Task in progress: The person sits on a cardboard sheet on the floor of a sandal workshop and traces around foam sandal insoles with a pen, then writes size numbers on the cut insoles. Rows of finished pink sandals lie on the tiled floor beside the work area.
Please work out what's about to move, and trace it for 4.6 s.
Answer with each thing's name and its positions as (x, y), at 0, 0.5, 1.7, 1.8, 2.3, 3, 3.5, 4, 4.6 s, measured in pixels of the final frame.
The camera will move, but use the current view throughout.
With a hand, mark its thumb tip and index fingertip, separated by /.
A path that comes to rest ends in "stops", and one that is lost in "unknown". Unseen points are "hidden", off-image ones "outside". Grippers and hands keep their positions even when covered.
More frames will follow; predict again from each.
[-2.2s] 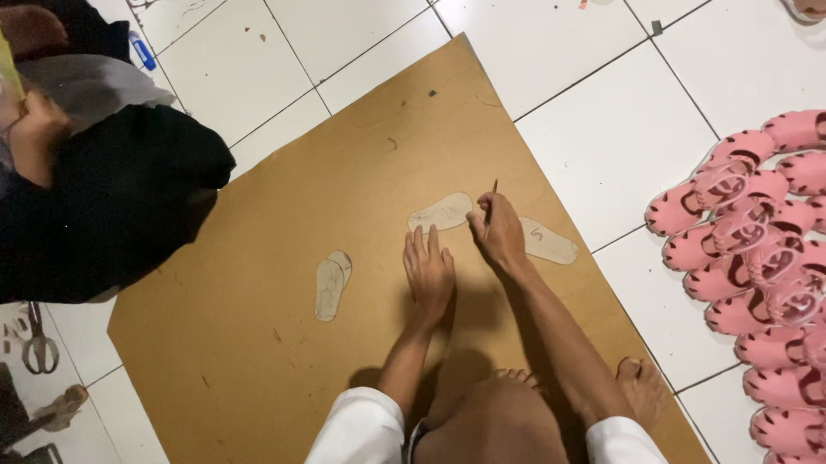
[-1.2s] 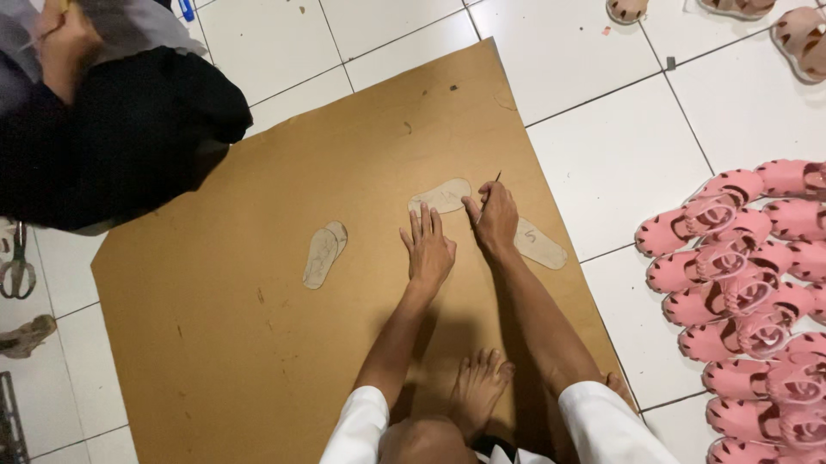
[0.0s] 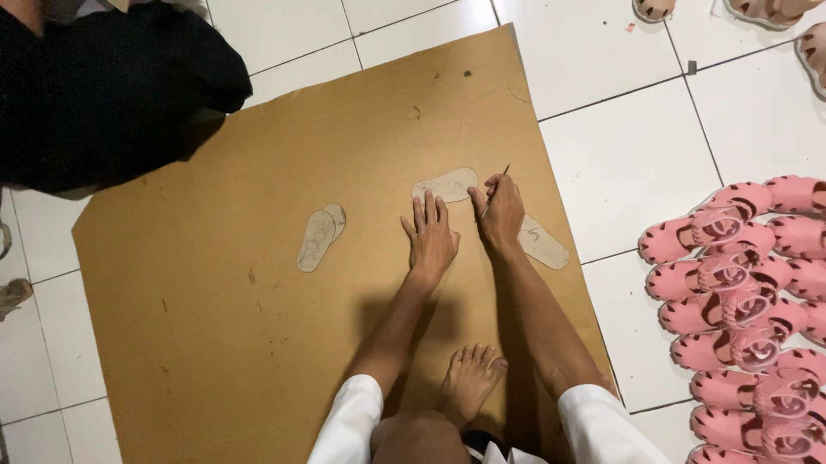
thin dark pen: (496, 187) (495, 187) (497, 187) (494, 186) (445, 173) (429, 171) (433, 169) (476, 164) (471, 196)
left hand: (451, 232)/(437, 198) (455, 233)/(436, 197) (454, 225)/(455, 186) (452, 219)/(455, 185) (458, 219)/(444, 193) (461, 219)/(450, 192) (460, 215)/(448, 191) (450, 207)/(456, 188) (442, 190)/(447, 191)
right hand: (469, 190)/(490, 184) (469, 190)/(489, 183) (473, 187)/(491, 181) (495, 175)/(493, 169) (433, 170)/(435, 170) (426, 179)/(428, 172) (430, 180)/(436, 169) (469, 166)/(479, 163) (465, 200)/(471, 197)

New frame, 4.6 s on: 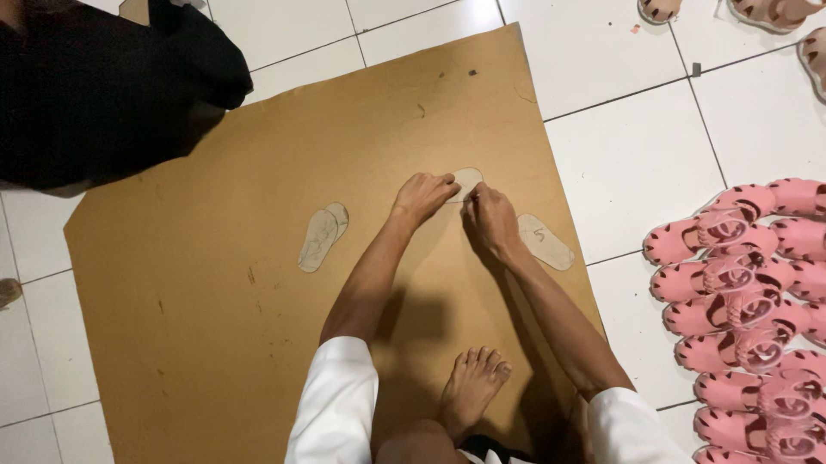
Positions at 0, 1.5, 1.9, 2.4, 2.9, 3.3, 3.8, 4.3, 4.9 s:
thin dark pen: (475, 196) (439, 192) (421, 187) (448, 167) (538, 217) (512, 232) (504, 214) stops
beige insole template with pen marks: (454, 186) (451, 186) (456, 185) (444, 191) (447, 214) (450, 235) (451, 217) (455, 213) (455, 211)
left hand: (445, 190)/(450, 191) (473, 215)/(463, 196) (475, 222)/(465, 204) (469, 213)/(456, 201) (466, 243)/(457, 234) (436, 262)/(414, 239) (453, 251)/(442, 223) stops
right hand: (469, 200)/(475, 197) (436, 205)/(439, 199) (421, 191)/(423, 189) (449, 176)/(451, 168) (544, 205)/(538, 196) (495, 229)/(506, 211) (478, 221)/(499, 205) (482, 219)/(503, 201) (482, 218)/(503, 200)

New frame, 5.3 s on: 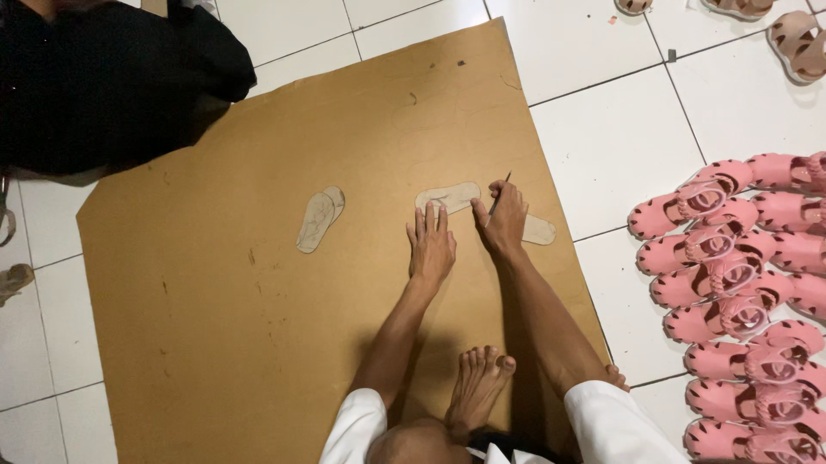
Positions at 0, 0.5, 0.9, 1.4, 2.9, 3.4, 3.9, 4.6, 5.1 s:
thin dark pen: (498, 196) (497, 196) (497, 196) (497, 199) (474, 177) (479, 203) (452, 217) (457, 195) (439, 207)
left hand: (451, 235)/(440, 207) (452, 235)/(440, 208) (451, 235)/(439, 207) (459, 239)/(457, 201) (450, 221)/(457, 201) (448, 204)/(453, 207) (447, 206)/(450, 206) (466, 224)/(459, 202) (479, 233)/(463, 209)
right hand: (473, 202)/(493, 186) (473, 202)/(493, 185) (472, 203)/(492, 186) (490, 190)/(498, 183) (474, 178)/(478, 173) (477, 207)/(484, 205) (446, 221)/(450, 217) (448, 199)/(449, 195) (441, 216)/(439, 211)

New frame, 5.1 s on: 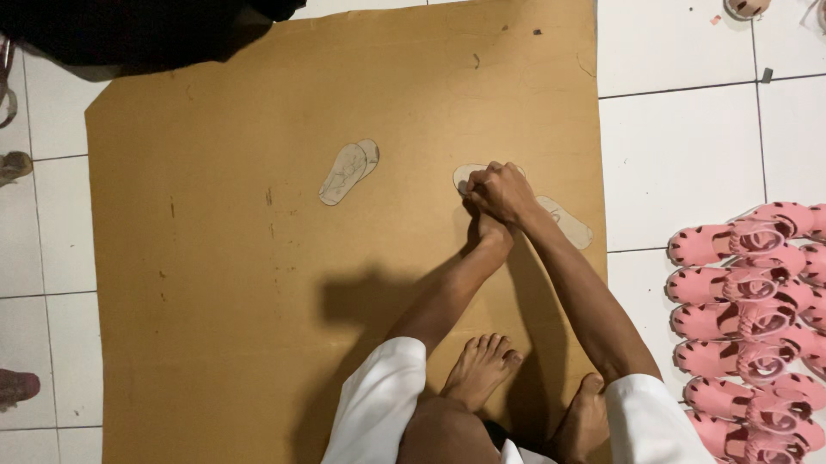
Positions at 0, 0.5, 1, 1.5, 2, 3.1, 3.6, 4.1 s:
thin dark pen: (475, 184) (453, 169) (523, 167) (567, 183) (553, 195) (536, 221) stops
beige insole template with pen marks: (481, 179) (492, 176) (476, 197) (469, 233) (491, 224) (487, 206) stops
beige insole marked 5: (563, 223) (563, 223) (563, 223) (563, 223) (557, 220) (596, 231) stops
left hand: (507, 220)/(496, 191) (498, 227)/(490, 202) (499, 223)/(489, 203) (507, 248)/(486, 215) (476, 223)/(466, 210) (480, 246)/(478, 215) stops
right hand: (475, 194)/(474, 189) (456, 167)/(461, 167) (518, 169)/(523, 163) (566, 172)/(561, 166) (563, 185)/(553, 179) (513, 215)/(536, 209) stops

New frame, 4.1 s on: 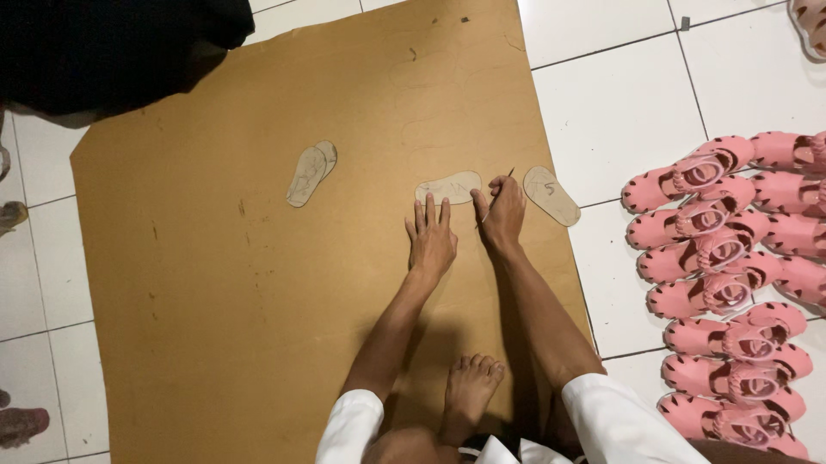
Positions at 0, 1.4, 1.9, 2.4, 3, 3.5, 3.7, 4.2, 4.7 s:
thin dark pen: (497, 196) (496, 197) (497, 196) (496, 196) (462, 165) (438, 172) (436, 169) (483, 169) (472, 203)
left hand: (451, 234)/(443, 200) (455, 230)/(445, 197) (459, 224)/(458, 190) (457, 225)/(457, 191) (460, 218)/(452, 201) (461, 219)/(452, 191) (463, 224)/(455, 200) (458, 205)/(470, 185) (449, 190)/(449, 193)
right hand: (472, 193)/(493, 185) (471, 192)/(492, 184) (472, 192)/(493, 183) (472, 191)/(492, 183) (453, 167)/(454, 165) (432, 172)/(432, 171) (430, 176)/(437, 170) (480, 175)/(485, 173) (467, 203)/(471, 200)

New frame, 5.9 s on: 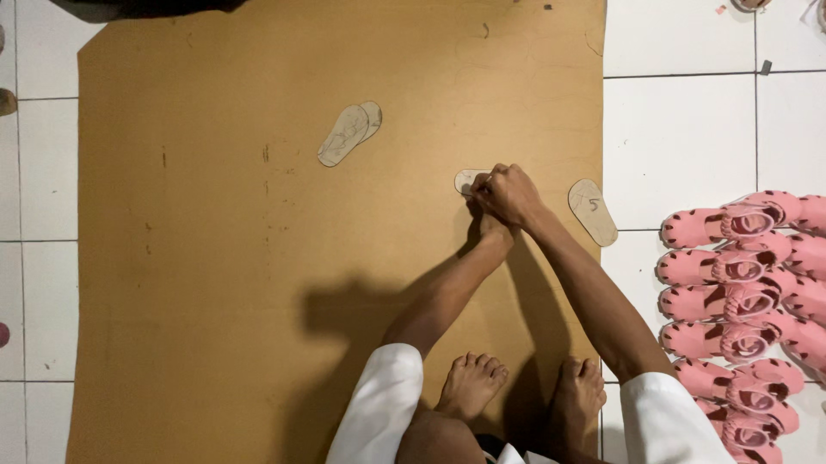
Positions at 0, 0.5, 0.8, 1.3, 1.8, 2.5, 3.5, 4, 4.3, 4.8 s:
thin dark pen: (480, 187) (457, 182) (458, 173) (556, 171) (613, 258) (521, 214) (533, 222) stops
beige insole template with pen marks: (483, 182) (490, 180) (491, 179) (479, 211) (488, 222) (470, 211) (486, 207) stops
left hand: (510, 218)/(504, 190) (510, 218)/(507, 191) (510, 216)/(506, 187) (499, 222)/(489, 209) (467, 231)/(462, 225) (461, 255)/(453, 221) (481, 258)/(473, 218) stops
right hand: (479, 193)/(477, 188) (459, 185)/(462, 184) (461, 177)/(465, 172) (543, 166)/(546, 164) (606, 240)/(606, 236) (496, 218)/(516, 209) (512, 217)/(533, 211) stops

